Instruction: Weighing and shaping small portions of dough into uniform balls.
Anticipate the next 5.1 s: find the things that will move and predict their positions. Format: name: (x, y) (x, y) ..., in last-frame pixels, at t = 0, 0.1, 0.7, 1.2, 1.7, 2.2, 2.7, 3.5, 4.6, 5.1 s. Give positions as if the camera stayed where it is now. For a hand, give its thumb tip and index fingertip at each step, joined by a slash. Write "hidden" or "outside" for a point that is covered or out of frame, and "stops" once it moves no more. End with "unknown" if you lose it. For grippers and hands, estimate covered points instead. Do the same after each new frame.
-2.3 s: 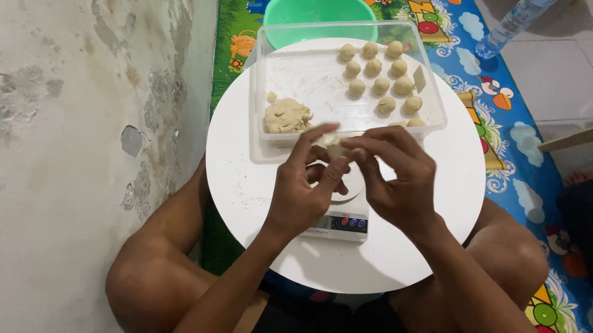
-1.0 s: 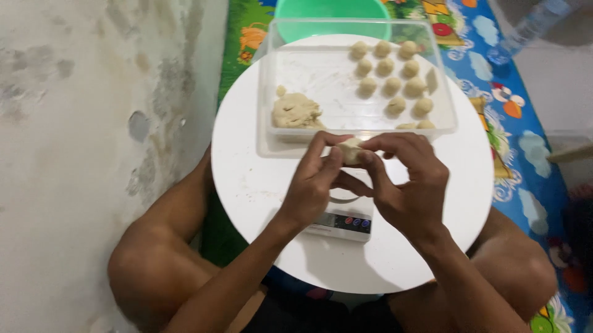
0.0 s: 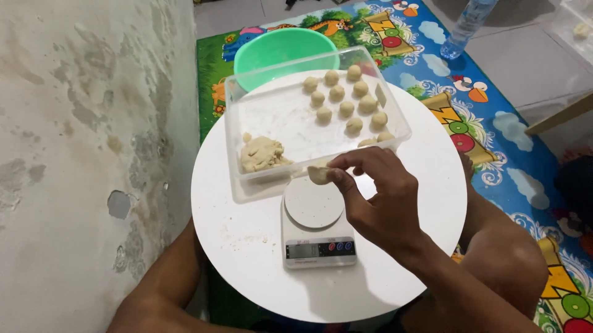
small dough ball: (320, 174) (319, 172) (324, 167) (313, 178) (292, 190) (294, 194) (291, 194) (297, 191) (302, 193) (330, 127)
right hand: (330, 174)/(336, 166) (330, 174)/(337, 165) (334, 170)/(341, 162) (323, 181)/(330, 174) (289, 214)/(296, 167) (296, 202)/(287, 164) (302, 197)/(289, 163) (298, 200)/(285, 164) (306, 202)/(295, 185) (337, 130)/(323, 125)

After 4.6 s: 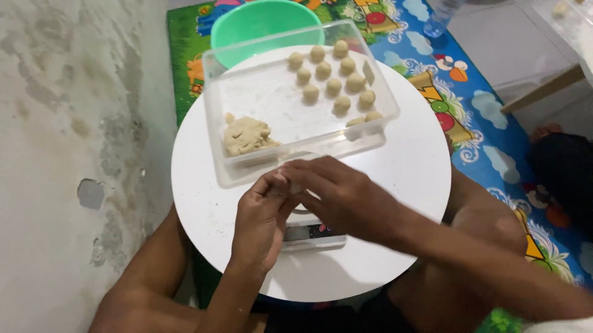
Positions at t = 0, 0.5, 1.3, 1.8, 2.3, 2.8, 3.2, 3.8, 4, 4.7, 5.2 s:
small dough ball: (292, 183) (313, 106) (296, 108) stops
rough dough piece: hidden hidden hidden hidden hidden hidden hidden (268, 124) (271, 106) (263, 133) hidden
left hand: (279, 179)/(292, 172) (196, 175)/(199, 158) (198, 177)/(196, 164) (198, 167)/(197, 157) (188, 165)/(187, 155) (190, 162)/(186, 157) (190, 163)/(186, 158) (198, 161)/(194, 156) stops
right hand: (296, 192)/(285, 175) (325, 116)/(311, 112) (311, 101)/(307, 96) (248, 143)/(259, 121) (248, 144)/(265, 132) (251, 150)/(264, 130) (256, 142)/(264, 126) (257, 120)/(264, 119) (259, 108)/(261, 102) (252, 144)/(254, 134) (273, 124)/(260, 127)

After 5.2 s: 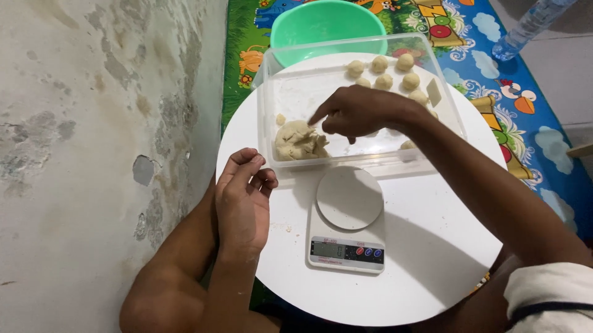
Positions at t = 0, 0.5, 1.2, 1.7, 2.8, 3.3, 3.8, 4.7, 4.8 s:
large dough lump: (298, 141) (298, 141) (298, 141) (298, 141) (298, 141) (298, 141) (296, 137) (313, 137) (313, 137)
tiny dough scrap: hidden hidden hidden hidden hidden hidden hidden (327, 162) (333, 181)
left hand: (259, 160)/(253, 153) (264, 161)/(260, 156) (264, 164)/(263, 153) (257, 163)/(257, 153) (255, 161)/(250, 150) (256, 164)/(252, 154) (256, 163)/(253, 154) (304, 177)/(302, 156) (299, 182)/(299, 162)
right hand: (333, 128)/(315, 128) (343, 207)/(338, 204) (354, 143)/(340, 136) (308, 144)/(308, 123) (326, 109)/(321, 103) (320, 143)/(319, 133) (312, 140)/(310, 139) (330, 168)/(316, 164) (345, 180)/(329, 186)

